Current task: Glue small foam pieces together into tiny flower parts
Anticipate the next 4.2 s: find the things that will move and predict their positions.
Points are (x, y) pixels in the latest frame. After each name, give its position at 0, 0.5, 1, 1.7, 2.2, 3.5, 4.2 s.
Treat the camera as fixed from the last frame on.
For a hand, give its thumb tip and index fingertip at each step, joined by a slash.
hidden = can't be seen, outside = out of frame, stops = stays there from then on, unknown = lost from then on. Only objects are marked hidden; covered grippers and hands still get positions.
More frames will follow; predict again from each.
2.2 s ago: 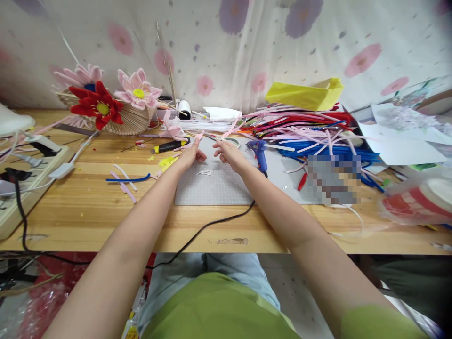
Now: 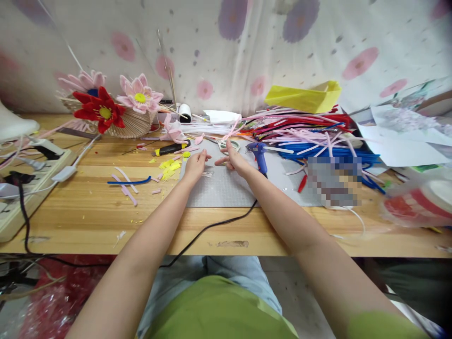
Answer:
left hand: (205, 148)/(211, 159) (171, 138)/(173, 137) (224, 162)/(222, 162) (193, 162)/(192, 164) (193, 165)/(194, 163) (199, 162)/(199, 156) (186, 164)/(183, 148)
right hand: (228, 137)/(218, 151) (231, 138)/(219, 153) (219, 138)/(209, 153) (244, 132)/(235, 143) (227, 155)/(227, 168) (231, 152)/(227, 154) (224, 154)/(222, 150)

